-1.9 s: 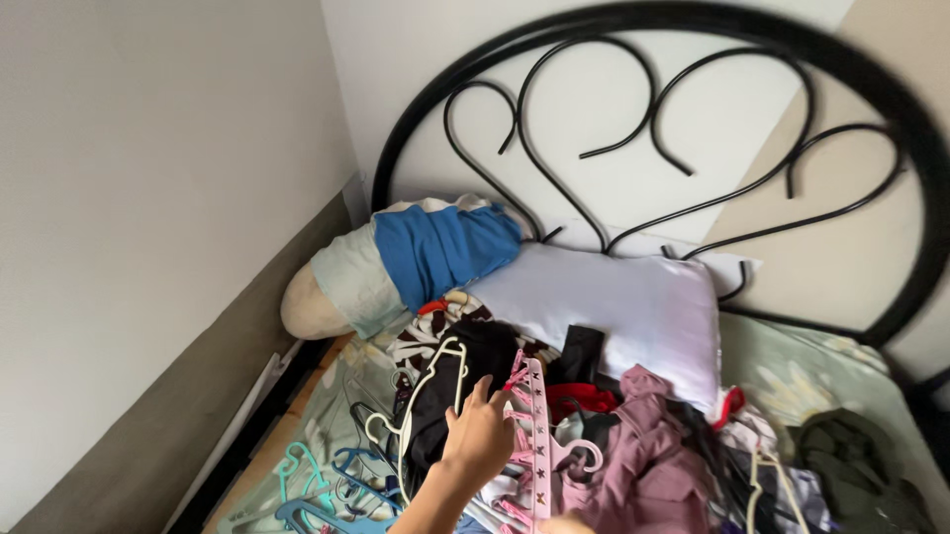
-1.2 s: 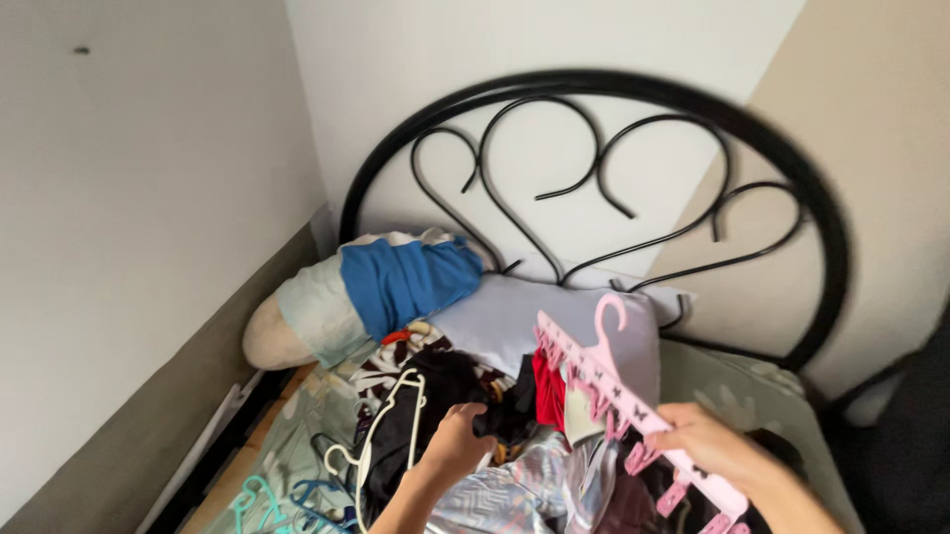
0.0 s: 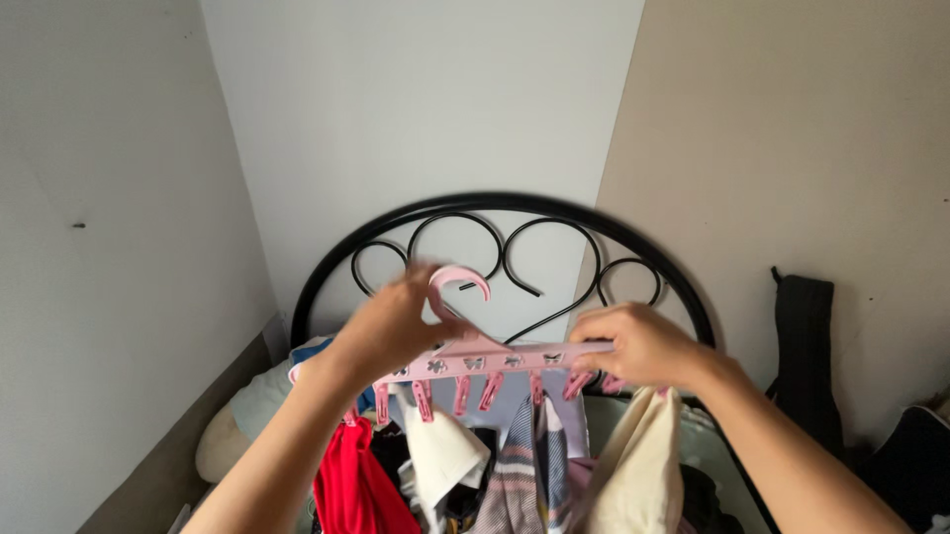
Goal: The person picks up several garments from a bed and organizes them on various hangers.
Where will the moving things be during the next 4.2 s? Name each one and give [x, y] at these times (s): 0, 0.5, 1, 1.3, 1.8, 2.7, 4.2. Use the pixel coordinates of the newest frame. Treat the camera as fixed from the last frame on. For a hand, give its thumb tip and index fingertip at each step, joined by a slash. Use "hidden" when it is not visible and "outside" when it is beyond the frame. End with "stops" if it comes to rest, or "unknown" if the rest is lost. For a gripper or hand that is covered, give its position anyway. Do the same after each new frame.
pink clip hanger: [468, 357] [459, 355] [507, 323] [542, 314] [585, 301] [609, 306] [486, 418]
red garment: [356, 482] [326, 500] [388, 470] [415, 473] [442, 466] [457, 465] outside
cream bra: [441, 452] [417, 449] [453, 426] [488, 422] [510, 406] outside outside
lilac plaid cloth: [531, 475] [513, 478] [528, 467] outside stops
beige garment: [638, 467] [603, 476] outside outside stops
left hand: [470, 314]/[448, 277] [460, 321]/[451, 316] [501, 288]/[489, 287] [521, 281]/[529, 272] [578, 261]/[558, 256] [586, 272]/[574, 273] [486, 392]/[492, 376]
right hand: [577, 369]/[572, 354] [614, 378]/[603, 358] [569, 361]/[560, 351] [595, 326]/[593, 324] [567, 324]/[554, 315] [483, 380]/[490, 367] [514, 441]/[508, 440]

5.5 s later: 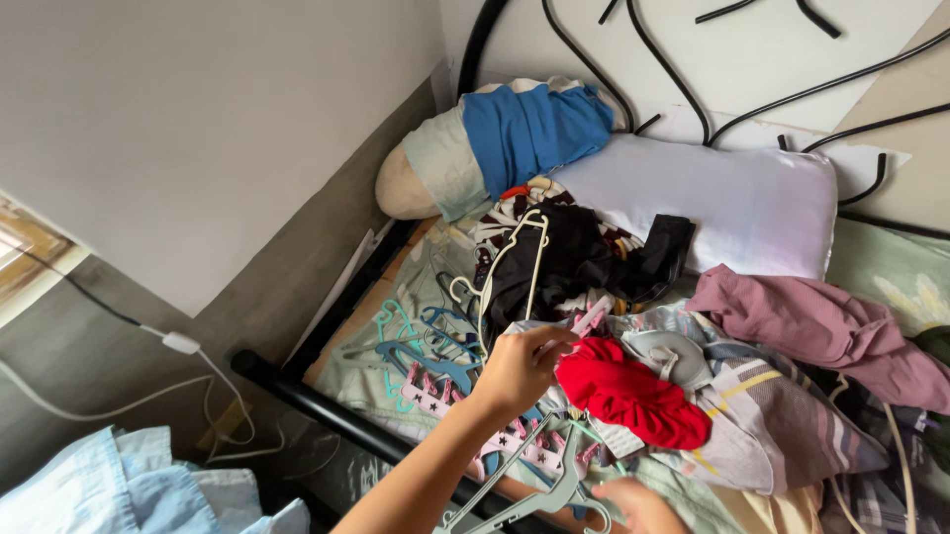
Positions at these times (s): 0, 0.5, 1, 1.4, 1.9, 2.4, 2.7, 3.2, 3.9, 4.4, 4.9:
pink clip hanger: [572, 334] [559, 319] [588, 231] [692, 171] [694, 159] [717, 219] [598, 228] [562, 245] [631, 240] [740, 253] [753, 189]
grey-green plastic hanger: [542, 490] [509, 435] [690, 362] outside outside [855, 159] [634, 192] [629, 202] [809, 134] outside outside
thin pink hanger: hidden hidden hidden hidden [949, 208] [949, 208] [716, 274] [716, 273] outside outside [912, 122]
dark grey patterned cloth: hidden hidden hidden hidden hidden hidden hidden hidden outside outside [796, 313]
left hand: [558, 348]/[574, 331] [544, 327]/[562, 306] [570, 219]/[579, 199] [674, 166]/[684, 150] [708, 158]/[690, 123] [701, 157]/[702, 168] [604, 184]/[587, 172] [591, 189]/[570, 164] [691, 129]/[674, 99] [888, 94]/[840, 97] [803, 108]/[809, 120]
right hand: [593, 479]/[605, 483] [554, 422]/[552, 417] [718, 317]/[711, 310] outside outside/[929, 221] [729, 177]/[719, 154] [699, 209]/[698, 185] [758, 285]/[757, 286] outside outside [722, 274]/[765, 203]

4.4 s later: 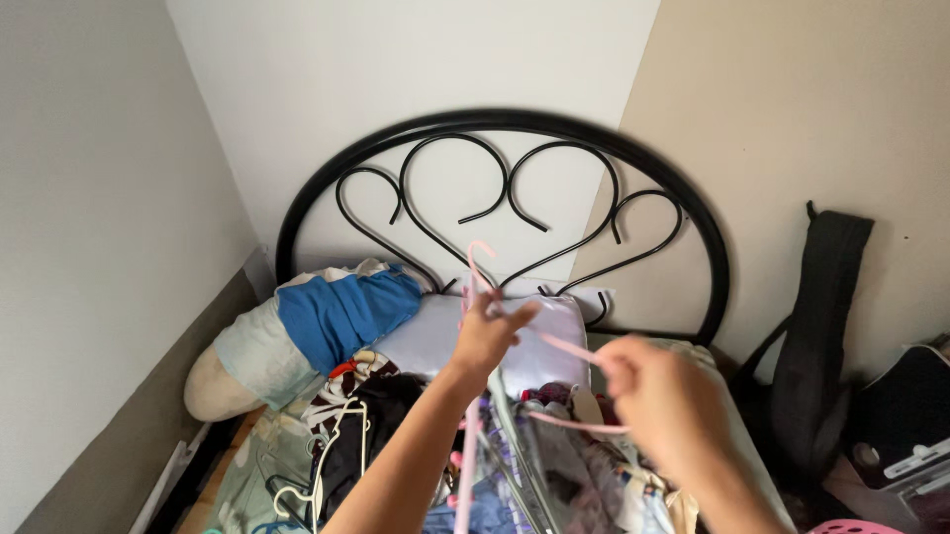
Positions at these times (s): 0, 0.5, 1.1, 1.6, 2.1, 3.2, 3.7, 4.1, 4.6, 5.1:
pink clip hanger: [471, 423] [455, 382] [431, 172] [406, 311] [284, 445] [163, 475] [255, 493] [216, 490] [256, 445] [235, 476]
grey-green plastic hanger: [505, 423] [442, 414] [400, 252] [372, 421] hidden [251, 528] [319, 483] hidden hidden hidden
thin pink hanger: [542, 356] [445, 401] [337, 351] [385, 419] [334, 454] [411, 335] [251, 463] [138, 444] [137, 420] [137, 399]
dark grey patterned cloth: [542, 467] [521, 457] [493, 335] [462, 339] [617, 324] [531, 433] stops
cream plastic hanger: [334, 460] [334, 460] [334, 460] [334, 460] [334, 460] [334, 460] [361, 454] [377, 451] [390, 436] [302, 350]
left hand: [513, 303]/[501, 297] [467, 323]/[475, 328] [394, 117]/[407, 126] [415, 279]/[417, 283] [350, 408]/[353, 397] [214, 385]/[160, 353] [257, 384]/[185, 354] [249, 414]/[215, 379] [278, 390]/[250, 362] [226, 396]/[197, 383]
right hand: [619, 384]/[608, 370] [485, 425]/[502, 356] [513, 254]/[516, 255] [495, 219]/[517, 203] outside [438, 297]/[441, 302] [275, 424]/[270, 422] [368, 387]/[373, 382] [384, 405]/[396, 404] [318, 290]/[318, 302]

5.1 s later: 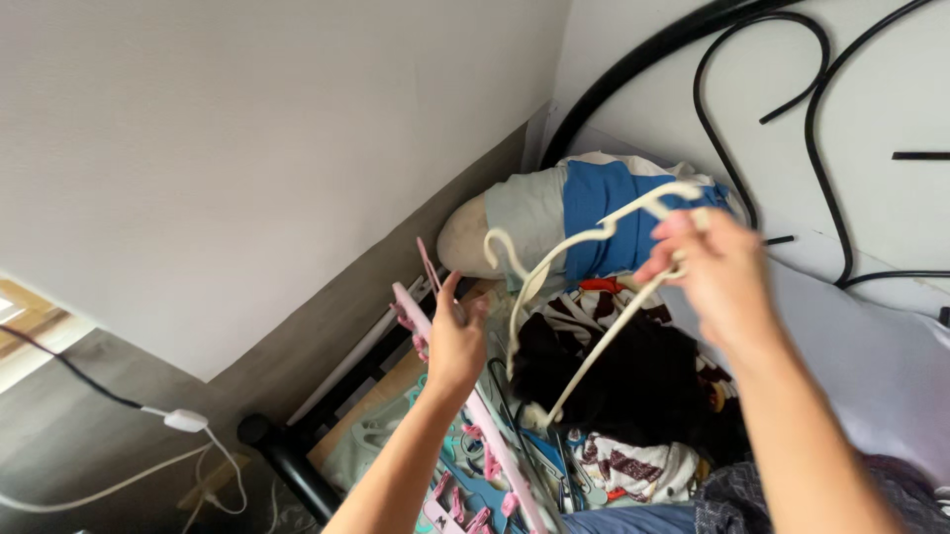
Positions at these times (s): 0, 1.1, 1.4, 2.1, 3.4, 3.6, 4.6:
pink clip hanger: [468, 400] [398, 443] [400, 434] [398, 426] outside [602, 455] outside
thin pink hanger: [438, 289] [414, 442] [430, 431] [411, 371] hidden hidden hidden
cream plastic hanger: [594, 289] [532, 421] [538, 422] [439, 424] [811, 525] outside outside
black garment: [623, 378] [623, 378] [623, 378] [623, 384] [793, 453] [874, 460] outside
left hand: [484, 302]/[455, 270] [457, 320]/[452, 332] [480, 347]/[463, 351] [454, 377]/[445, 379] [859, 414]/[824, 408] outside/[758, 508] outside
right hand: [674, 220]/[658, 237] [642, 483]/[615, 472] [629, 474]/[608, 468] [563, 351]/[548, 352] [809, 443]/[826, 359] outside/[930, 300] outside

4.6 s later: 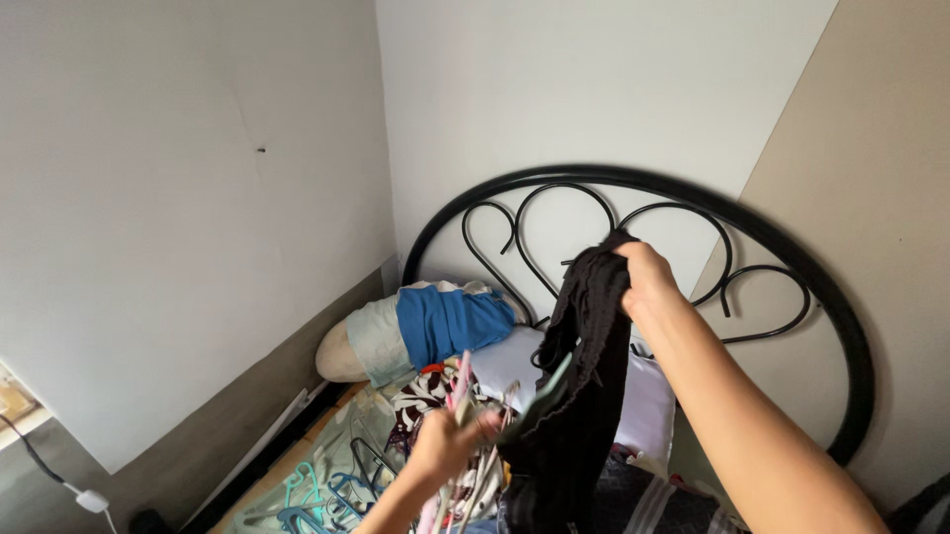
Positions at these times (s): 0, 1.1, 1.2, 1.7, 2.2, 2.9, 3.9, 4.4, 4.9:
pink clip hanger: [450, 445] [442, 426] [416, 446] [338, 490] outside hidden hidden hidden hidden
thin pink hanger: hidden [500, 407] [478, 416] outside outside hidden hidden hidden hidden
cream plastic hanger: [468, 460] [427, 402] [420, 404] [407, 447] hidden hidden hidden hidden hidden
black garment: [579, 386] [568, 525] stops
grey-green plastic hanger: [537, 400] [478, 249] [475, 241] [421, 396] outside hidden hidden hidden hidden
left hand: [494, 417]/[488, 432] [411, 268]/[425, 285] [419, 272]/[431, 279] [374, 376]/[369, 359] outside unknown
right hand: [614, 246]/[605, 247] [521, 359]/[516, 344] [537, 343]/[538, 323] [479, 418]/[465, 414] outside/[35, 516] unknown

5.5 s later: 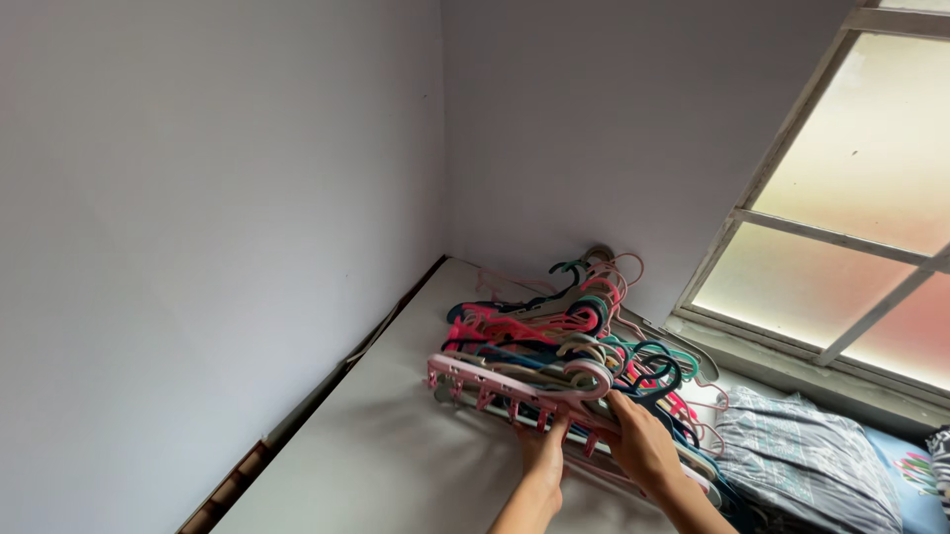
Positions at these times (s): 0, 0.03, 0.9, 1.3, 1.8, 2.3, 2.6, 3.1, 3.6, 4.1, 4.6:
pink clip hanger: [549, 400] [548, 394] [530, 398] [573, 465] hidden hidden hidden hidden hidden hidden hidden
grey-green plastic hanger: [591, 427] [589, 425] [550, 391] [550, 391] hidden hidden hidden hidden hidden hidden hidden
left hand: [566, 408]/[514, 415] [564, 403]/[514, 411] [559, 414]/[489, 406] [759, 433]/[687, 355] unknown
right hand: [597, 433]/[604, 399] [596, 427]/[603, 392] [604, 466]/[631, 383] [818, 521]/[878, 431] unknown

